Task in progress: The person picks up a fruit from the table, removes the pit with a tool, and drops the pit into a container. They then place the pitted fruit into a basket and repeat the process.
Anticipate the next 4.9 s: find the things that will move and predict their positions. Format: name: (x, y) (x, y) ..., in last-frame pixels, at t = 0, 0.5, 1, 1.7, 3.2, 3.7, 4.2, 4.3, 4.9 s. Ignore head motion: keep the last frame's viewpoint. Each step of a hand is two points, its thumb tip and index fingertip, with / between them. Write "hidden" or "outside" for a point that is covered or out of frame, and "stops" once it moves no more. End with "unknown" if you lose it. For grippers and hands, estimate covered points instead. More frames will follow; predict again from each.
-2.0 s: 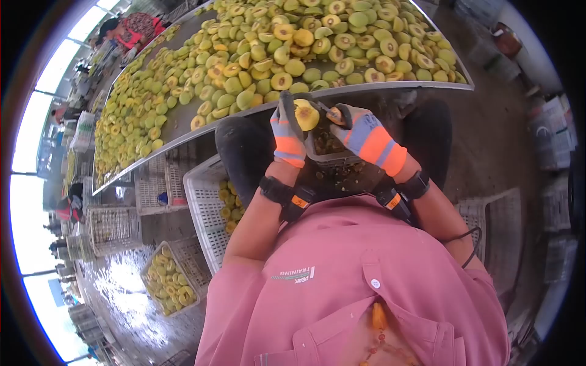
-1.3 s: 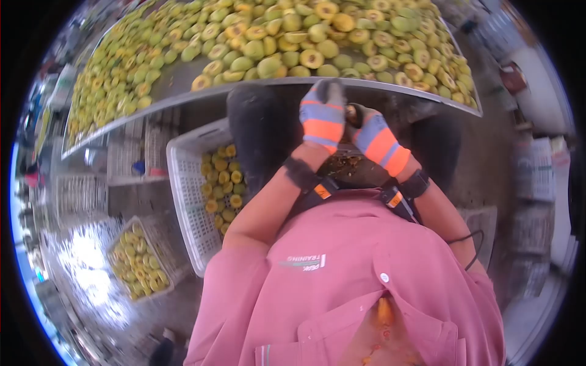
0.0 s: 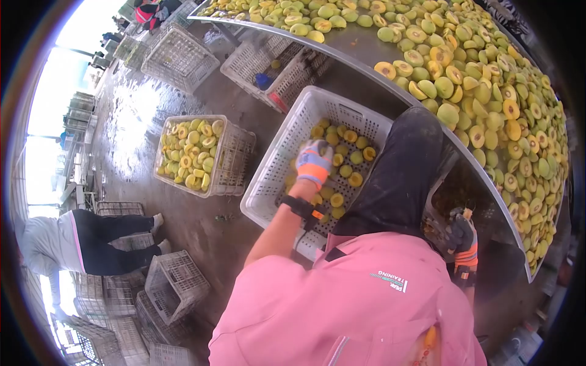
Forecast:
wooden-handled pitting tool: (467, 215) (469, 211) (499, 216) (503, 196) (491, 203) (494, 210) (478, 222) (488, 223) (490, 227)
yellow-green peach half: hidden hidden (484, 111) (501, 180) (493, 194) hidden hidden hidden hidden
left hand: (328, 144)/(321, 142) (368, 120)/(371, 118) (485, 141)/(479, 119) (506, 164)/(506, 165) (500, 182)/(499, 180) (503, 198)/(504, 184) (490, 218)/(484, 204) (501, 214)/(495, 201) (508, 226)/(510, 217)
right hand: (460, 216)/(455, 215) (462, 213)/(455, 212) (492, 219)/(488, 214) (496, 198)/(494, 192) (485, 206)/(484, 200) (488, 204)/(487, 197) (471, 228)/(469, 219) (480, 229)/(478, 221) (480, 218)/(476, 214)

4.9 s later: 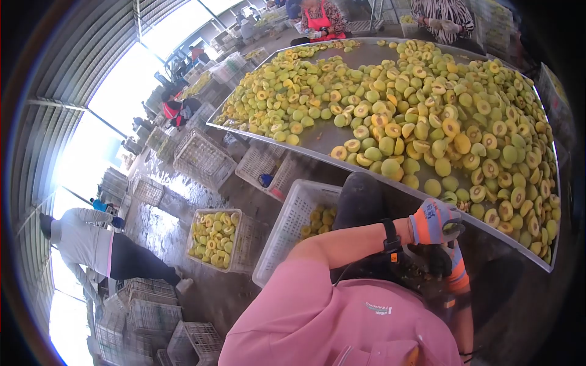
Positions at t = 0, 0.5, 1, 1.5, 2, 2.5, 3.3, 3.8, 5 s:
wooden-handled pitting tool: (442, 243) (445, 245) (450, 246) (456, 246) (457, 235) (448, 235) (429, 233) (461, 222) (453, 230)
yellow-green peach half: hidden (445, 227) (452, 227) (460, 229) (429, 218) (324, 188) hidden hidden hidden
split yellow peach half: hidden hidden hidden hidden hidden hidden (404, 145) (445, 190) (457, 215)
left hand: (456, 232)/(456, 224) (452, 232)/(455, 225) (455, 230)/(464, 222) (469, 231)/(470, 232) (429, 198)/(438, 208) (315, 180)/(326, 179) (408, 149)/(402, 135) (441, 201)/(449, 181) (458, 217)/(462, 210)
right hand: (438, 241)/(434, 239) (433, 248)/(434, 239) (437, 247)/(437, 242) (451, 254)/(443, 257) (451, 236)/(448, 240) (436, 234)/(433, 239) (420, 236)/(418, 236) (453, 218)/(449, 224) (445, 230)/(440, 237)

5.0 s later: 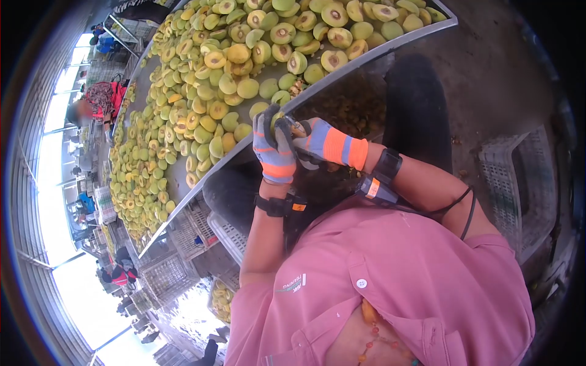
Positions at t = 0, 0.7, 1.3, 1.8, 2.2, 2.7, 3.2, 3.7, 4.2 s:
wooden-handled pitting tool: (297, 128) (297, 133) (299, 134) (298, 140) (306, 126) (309, 134) (302, 132) (281, 145) (290, 148)
split yellow peach half: (277, 120) (280, 124) (281, 126) (282, 127) (282, 128) (200, 202) (197, 189) (253, 147) (269, 150)
peach pit: hidden hidden hidden hidden (295, 115) (302, 132) hidden hidden hidden
left hand: (278, 121)/(276, 109) (280, 131)/(280, 112) (283, 128)/(281, 116) (279, 119)/(282, 113) (274, 118)/(280, 114) (192, 199)/(191, 192) (181, 190)/(194, 175) (244, 148)/(249, 138) (278, 160)/(267, 144)
right hand: (287, 141)/(296, 147) (291, 147)/(300, 149) (297, 148)/(301, 149) (294, 156)/(296, 156) (303, 145)/(300, 151) (307, 147)/(317, 141) (297, 137)/(301, 139) (282, 161)/(284, 148) (292, 162)/(294, 147)

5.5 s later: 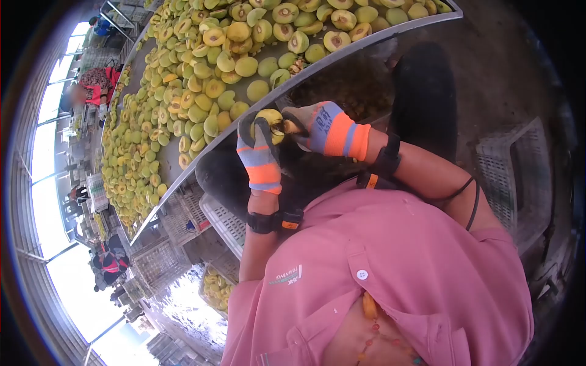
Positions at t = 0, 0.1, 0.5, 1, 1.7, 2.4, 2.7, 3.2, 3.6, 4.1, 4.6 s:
wooden-handled pitting tool: (290, 126) (292, 127) (301, 130) (301, 124) (293, 124) (311, 98) (299, 124) (330, 108) (315, 122) (313, 113) (288, 99)
split yellow peach half: (270, 125) (272, 127) (281, 133) (283, 127) (271, 132) (273, 130) (278, 132) (230, 141) (213, 218) hidden hidden
yellow peach half: hidden hidden hidden hidden hidden hidden hidden hidden hidden (222, 59) (246, 99)
left hand: (279, 130)/(262, 116) (279, 130)/(265, 116) (290, 128)/(280, 121) (293, 132)/(277, 116) (279, 136)/(267, 123) (279, 140)/(266, 123) (269, 128)/(269, 122) (214, 146)/(209, 134) (199, 224)/(195, 221) (229, 61)/(213, 59) (221, 91)/(240, 88)
right hand: (291, 135)/(287, 116) (295, 136)/(290, 120) (301, 138)/(293, 125) (305, 133)/(293, 120) (293, 131)/(288, 119) (311, 107)/(315, 95) (299, 134)/(291, 123) (336, 114)/(338, 109) (316, 130)/(322, 122) (319, 120)/(318, 115) (285, 115)/(281, 108)

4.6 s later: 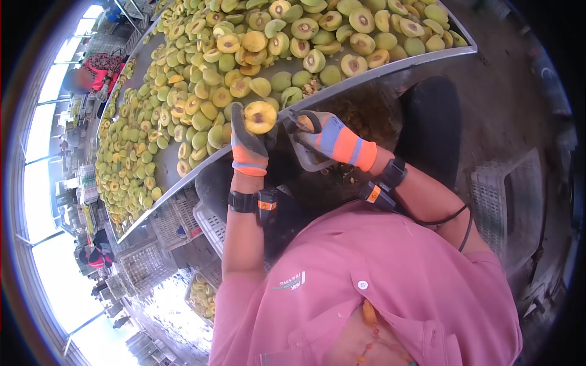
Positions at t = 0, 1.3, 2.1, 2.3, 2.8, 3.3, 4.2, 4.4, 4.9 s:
wooden-handled pitting tool: (302, 122) (312, 126) (324, 122) (312, 149) (297, 155) (280, 162) (298, 162) (302, 161) (312, 165)
yellow peach half: (259, 117) (288, 143) hidden hidden hidden (265, 154) (274, 157) (274, 158) (306, 149)
left hand: (235, 106)/(254, 104) (273, 134)/(283, 126) (295, 149)/(290, 146) (278, 149)/(280, 149) (286, 138)/(286, 131) (244, 148)/(251, 141) (275, 151)/(278, 140) (276, 154)/(275, 143) (298, 138)/(307, 142)
right hand: (298, 139)/(294, 130) (297, 137)/(298, 127) (317, 139)/(309, 123) (308, 165)/(302, 155) (342, 163)/(333, 157) (282, 171)/(288, 176) (295, 181)/(301, 184) (296, 180)/(300, 180) (316, 182)/(317, 189)

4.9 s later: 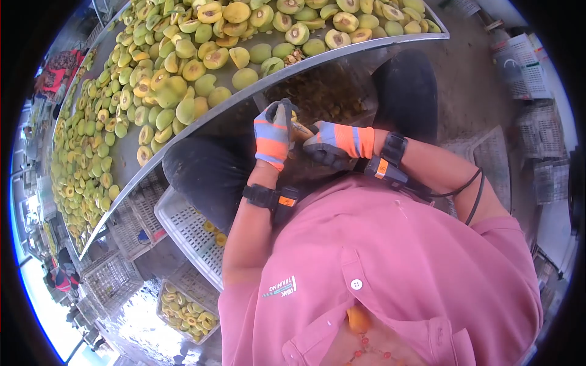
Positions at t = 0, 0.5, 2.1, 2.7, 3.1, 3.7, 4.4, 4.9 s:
wooden-handled pitting tool: (302, 131) (311, 133) (330, 106) (319, 103) (325, 103) (326, 91) (311, 98) (312, 109)
yellow peach half: (293, 116) (303, 118) (159, 208) hidden hidden hidden hidden hidden
orange-yellow peach half: (236, 12) (236, 12) (236, 12) (236, 12) (241, 25) (252, 54) (270, 107) (278, 110)
left hand: (285, 104)/(293, 109) (299, 109)/(305, 104) (157, 204)/(149, 197) (156, 153)/(142, 148) (228, 27)/(223, 7) (254, 62)/(239, 42) (273, 105)/(270, 86) (279, 112)/(278, 91)
right hand: (308, 149)/(308, 157) (322, 144)/(322, 155) (320, 115)/(314, 123) (309, 113)/(306, 120) (316, 115)/(310, 120) (318, 102)/(308, 108) (307, 118)/(301, 120) (305, 122)/(302, 123)

